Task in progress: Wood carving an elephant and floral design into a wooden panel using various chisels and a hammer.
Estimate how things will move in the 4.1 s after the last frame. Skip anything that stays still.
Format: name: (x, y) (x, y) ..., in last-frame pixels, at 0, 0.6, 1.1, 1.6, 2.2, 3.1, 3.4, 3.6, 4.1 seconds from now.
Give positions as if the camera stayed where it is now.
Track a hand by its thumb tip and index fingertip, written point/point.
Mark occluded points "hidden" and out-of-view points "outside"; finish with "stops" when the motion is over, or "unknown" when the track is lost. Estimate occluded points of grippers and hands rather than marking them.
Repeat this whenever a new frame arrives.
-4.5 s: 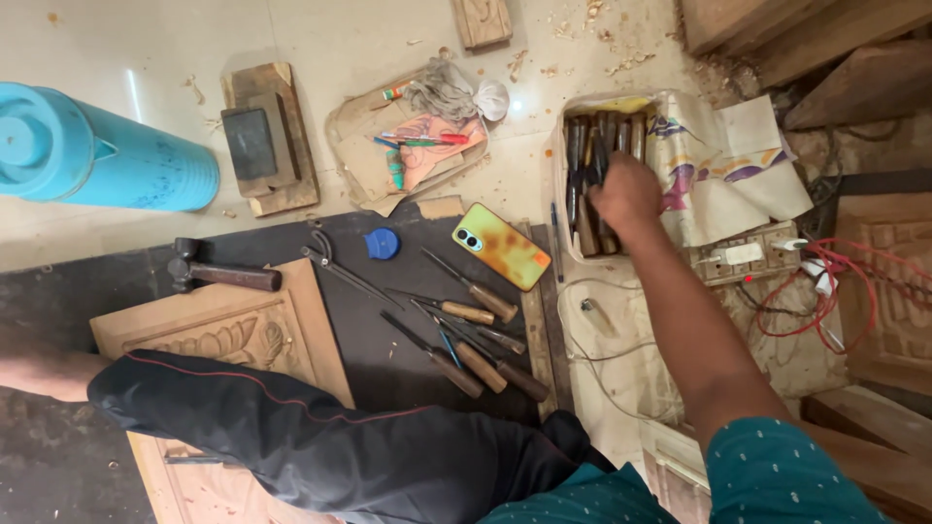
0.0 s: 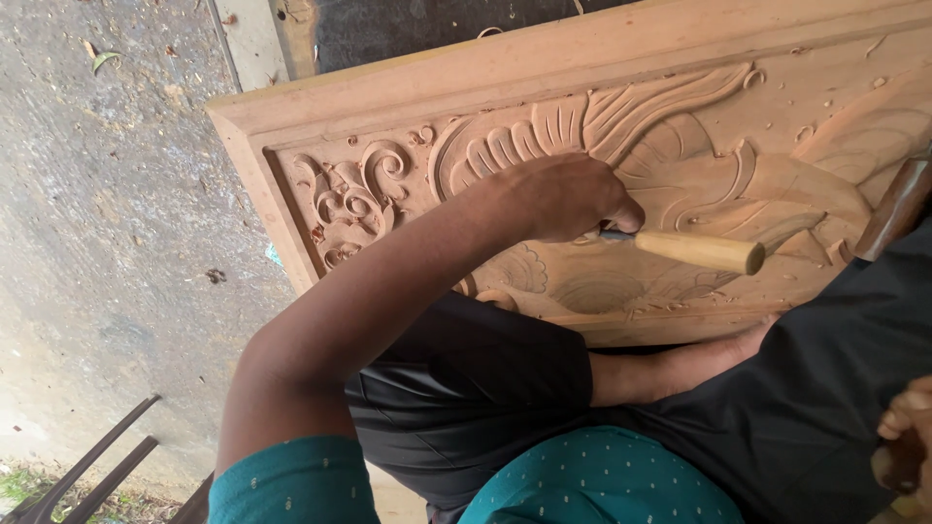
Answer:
chisel with light wooden handle: (677, 247) (664, 256) (664, 242) (661, 260) (660, 252) (658, 233) (650, 231) (650, 221) (669, 183)
ball-peen hammer with dark handle: (900, 463) (767, 307) (780, 298) (774, 287) (766, 278) (778, 276) (763, 270) (774, 269) (813, 216)
left hand: (615, 227)/(626, 234) (613, 224)/(625, 235) (605, 224)/(625, 229) (604, 225)/(626, 230) (602, 218)/(632, 224) (602, 217)/(616, 218) (598, 218)/(616, 214) (603, 221)/(611, 213) (626, 224)/(628, 208)
right hand: (907, 398)/(904, 412) (720, 339)/(783, 314) (726, 329)/(784, 312) (727, 325)/(780, 308) (719, 310)/(774, 288) (722, 308)/(773, 295) (713, 304)/(764, 288) (719, 306)/(772, 292) (760, 250)/(807, 246)

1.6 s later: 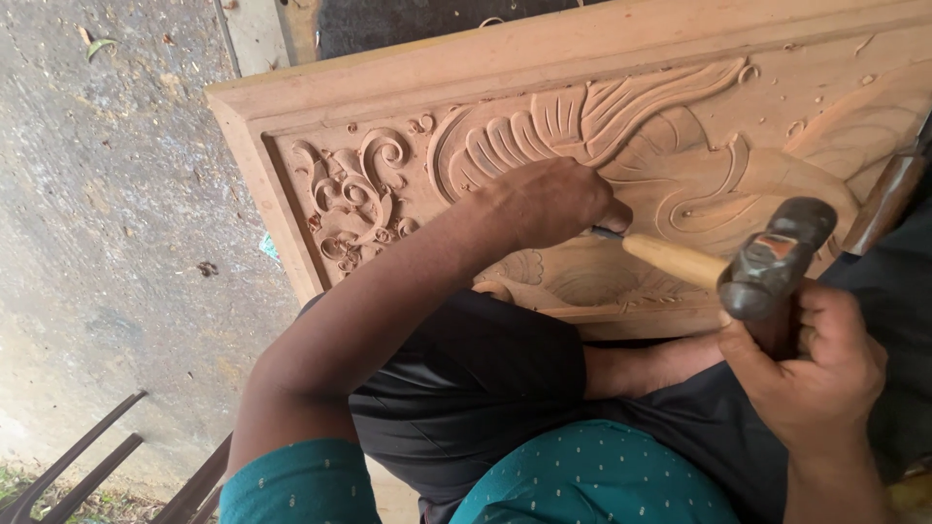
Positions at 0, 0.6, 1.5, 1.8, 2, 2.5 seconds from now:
chisel with light wooden handle: (660, 253) (659, 246) (656, 226) (648, 225) (648, 215) (664, 175)
ball-peen hammer with dark handle: (773, 277) (765, 267) (776, 264) (761, 259) (772, 257) (810, 205)
left hand: (603, 221)/(624, 225) (600, 214)/(630, 219) (599, 212)/(614, 213) (596, 214)/(614, 210) (601, 216)/(609, 208) (623, 217)/(624, 201)
right hand: (728, 316)/(780, 297) (719, 301)/(773, 277) (722, 299)/(772, 284) (712, 295)/(763, 277) (718, 296)/(771, 280) (758, 240)/(805, 234)

